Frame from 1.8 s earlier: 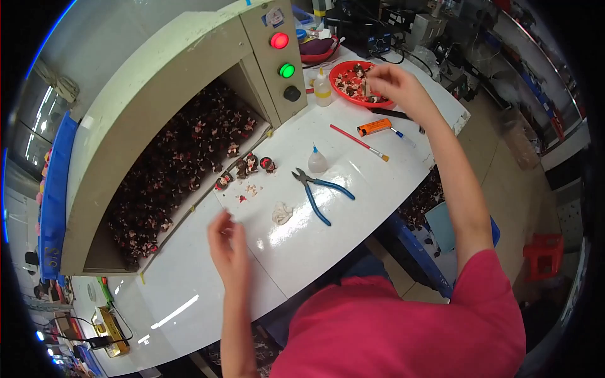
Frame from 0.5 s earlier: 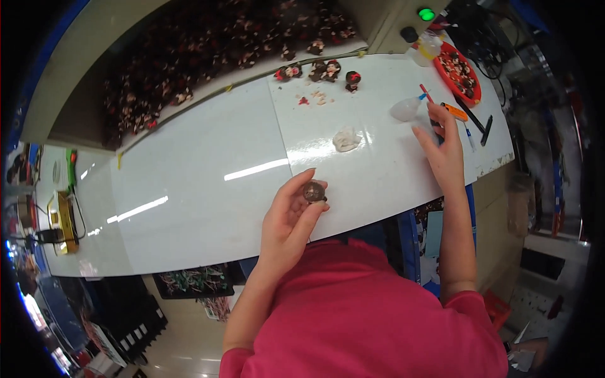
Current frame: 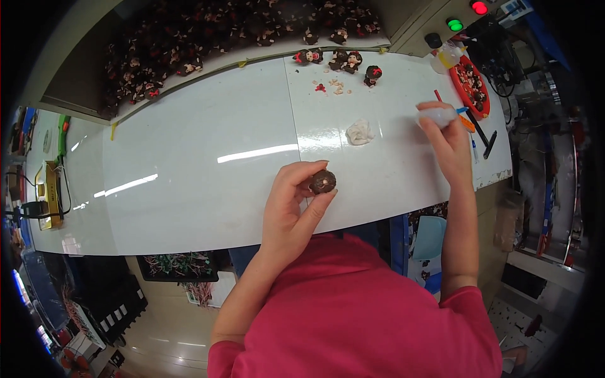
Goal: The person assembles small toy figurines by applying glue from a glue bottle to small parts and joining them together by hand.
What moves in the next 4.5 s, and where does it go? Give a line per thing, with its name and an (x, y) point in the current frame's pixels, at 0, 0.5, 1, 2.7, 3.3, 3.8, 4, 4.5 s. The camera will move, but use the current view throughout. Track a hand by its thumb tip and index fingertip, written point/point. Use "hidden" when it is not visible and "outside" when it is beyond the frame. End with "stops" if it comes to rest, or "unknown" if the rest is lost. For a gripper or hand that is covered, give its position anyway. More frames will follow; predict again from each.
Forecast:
translucent glue bottle with blue nozzle: (438, 117) (396, 184) (391, 187) (387, 190) stops
brown monkey figurine: (321, 182) (313, 182) (314, 183) hidden (306, 181) stops
right hand: (422, 121)/(424, 109) (380, 206)/(398, 173) (371, 208)/(395, 179) (369, 212)/(396, 184) stops

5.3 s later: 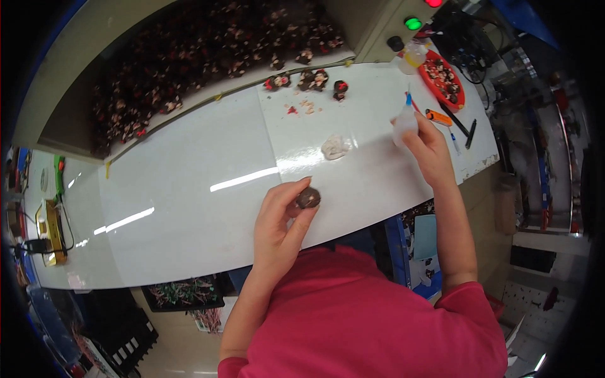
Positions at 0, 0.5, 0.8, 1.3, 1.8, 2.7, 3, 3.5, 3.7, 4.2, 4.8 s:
translucent glue bottle with blue nozzle: (406, 126) (392, 93) (385, 92) stops
brown monkey figurine: (308, 198) (292, 195) (283, 192) (284, 194) (276, 199) (280, 198) (274, 200) (273, 202) (269, 202) (273, 204) (279, 201)
tiny red bow piece: (292, 111) (292, 111) (292, 111) (305, 119) (319, 128) (342, 145) (328, 151) (271, 200) (266, 203) (268, 202) (280, 195)
left hand: (312, 211)/(308, 181) (297, 206)/(290, 179) (288, 203)/(281, 177) (287, 205)/(279, 178) (279, 209)/(271, 183) (282, 207)/(274, 184) (278, 210)/(271, 187) (276, 214)/(268, 190) (272, 213)/(266, 188) (276, 213)/(272, 191) (281, 210)/(279, 190)
right hand: (396, 138)/(394, 126) (383, 97)/(396, 87) (333, 106)/(332, 102) (281, 116)/(277, 114) (333, 134)/(328, 126) (351, 144)/(350, 138) (340, 151)/(338, 145) (286, 197)/(280, 191) (283, 198)/(277, 192) (286, 198)/(278, 193) (293, 193)/(287, 188)

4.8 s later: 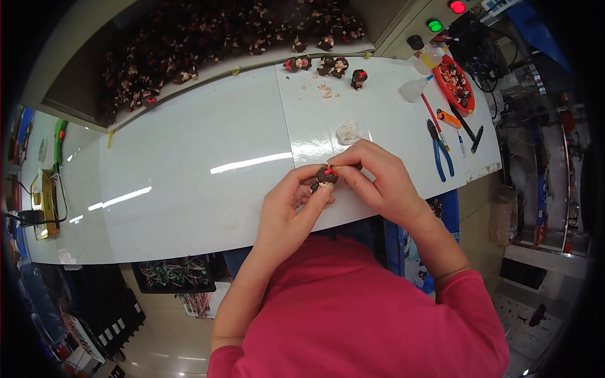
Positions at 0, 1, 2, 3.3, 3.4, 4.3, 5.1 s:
tiny red bow piece: (331, 171) (337, 162) (335, 170) (335, 185) (336, 185) (339, 184) (347, 177)
left hand: (328, 188)/(325, 166) (334, 183)/(324, 163) (330, 190)/(329, 160) (327, 190)/(337, 170) (328, 189)/(339, 169) (333, 190)/(340, 163) (334, 188)/(336, 160)
right hand: (345, 171)/(339, 164) (342, 183)/(346, 166) (339, 188)/(344, 171) (338, 195)/(341, 190) (339, 197)/(342, 190) (343, 196)/(347, 187) (354, 175)/(353, 168)

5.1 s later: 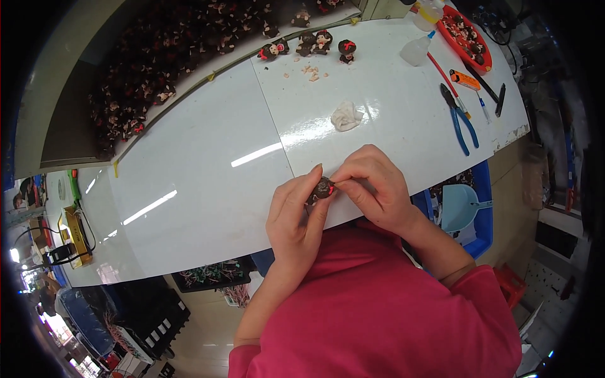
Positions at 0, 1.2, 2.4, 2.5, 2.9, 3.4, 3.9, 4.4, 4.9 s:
brown monkey figurine: (321, 190) (324, 185) (332, 185) (332, 185) (331, 183) (333, 180) (338, 180) (336, 182) (328, 180)
tiny red bow piece: (332, 188) (320, 175) (321, 168) (320, 167) (319, 167) (318, 166) (315, 170) (311, 174) (308, 178)
left hand: (324, 198)/(317, 168) (330, 191)/(319, 166) (313, 183)/(317, 151) (312, 182)/(317, 152) (310, 181)/(314, 153) (311, 178)/(316, 148) (313, 175)/(323, 149) (313, 175)/(328, 157) (317, 186)/(312, 157)
right hand: (342, 183)/(338, 176) (333, 210)/(337, 177) (340, 205)/(349, 177) (340, 204)/(351, 177) (341, 205)/(349, 178) (342, 203)/(351, 175) (340, 204)/(352, 171) unknown

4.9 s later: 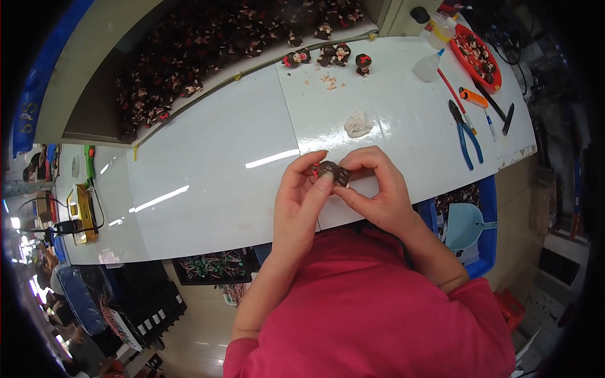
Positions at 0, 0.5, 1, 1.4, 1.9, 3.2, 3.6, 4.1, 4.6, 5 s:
brown monkey figurine: (333, 174) (360, 177) hidden hidden hidden hidden hidden hidden hidden hidden
tiny red bow piece: (315, 171) (347, 179) hidden hidden hidden hidden hidden hidden hidden hidden
brown monkey figurine: hidden hidden hidden hidden hidden (334, 180) (337, 180) (339, 179) (347, 183) (352, 180)
left hand: (322, 177)/(321, 153) (359, 204)/(334, 155) (315, 177)/(307, 152) (305, 172)/(304, 149) (259, 14)/outside (321, 175)/(328, 155) (323, 177)/(333, 161) (327, 177)/(340, 167) (329, 173)/(346, 168) (337, 173)/(348, 164)
right hand: (338, 192)/(348, 168) (359, 197)/(366, 170) (444, 195)/(439, 197) (446, 213)/(438, 212) (386, 173)/(384, 167) (342, 201)/(349, 175) (342, 202)/(352, 175) (343, 199)/(354, 177) (343, 197)/(354, 171) (347, 189)/(354, 167)

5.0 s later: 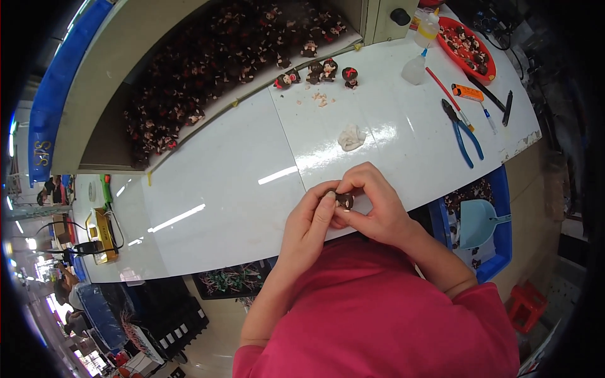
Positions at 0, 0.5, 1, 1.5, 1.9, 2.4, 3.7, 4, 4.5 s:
brown monkey figurine: (342, 200) (180, 65) hidden hidden hidden hidden hidden hidden hidden
brown monkey figurine with red bow: hidden hidden hidden hidden hidden (309, 230) (321, 228) (315, 229) (322, 231)
left hand: (327, 196)/(339, 185) (192, 62)/(177, 49) outside (305, 89)/(300, 74) (308, 233)/(304, 217) (303, 250)/(293, 233) (300, 232)/(308, 200) (301, 239)/(304, 205) (317, 241)/(309, 209)
right hand: (339, 209)/(342, 189) (336, 208)/(339, 182) (339, 194)/(339, 183) (341, 203)/(341, 195) (342, 225)/(337, 199) (326, 231)/(328, 213) (327, 250)/(336, 224) (318, 251)/(323, 230) (324, 248)/(327, 233)

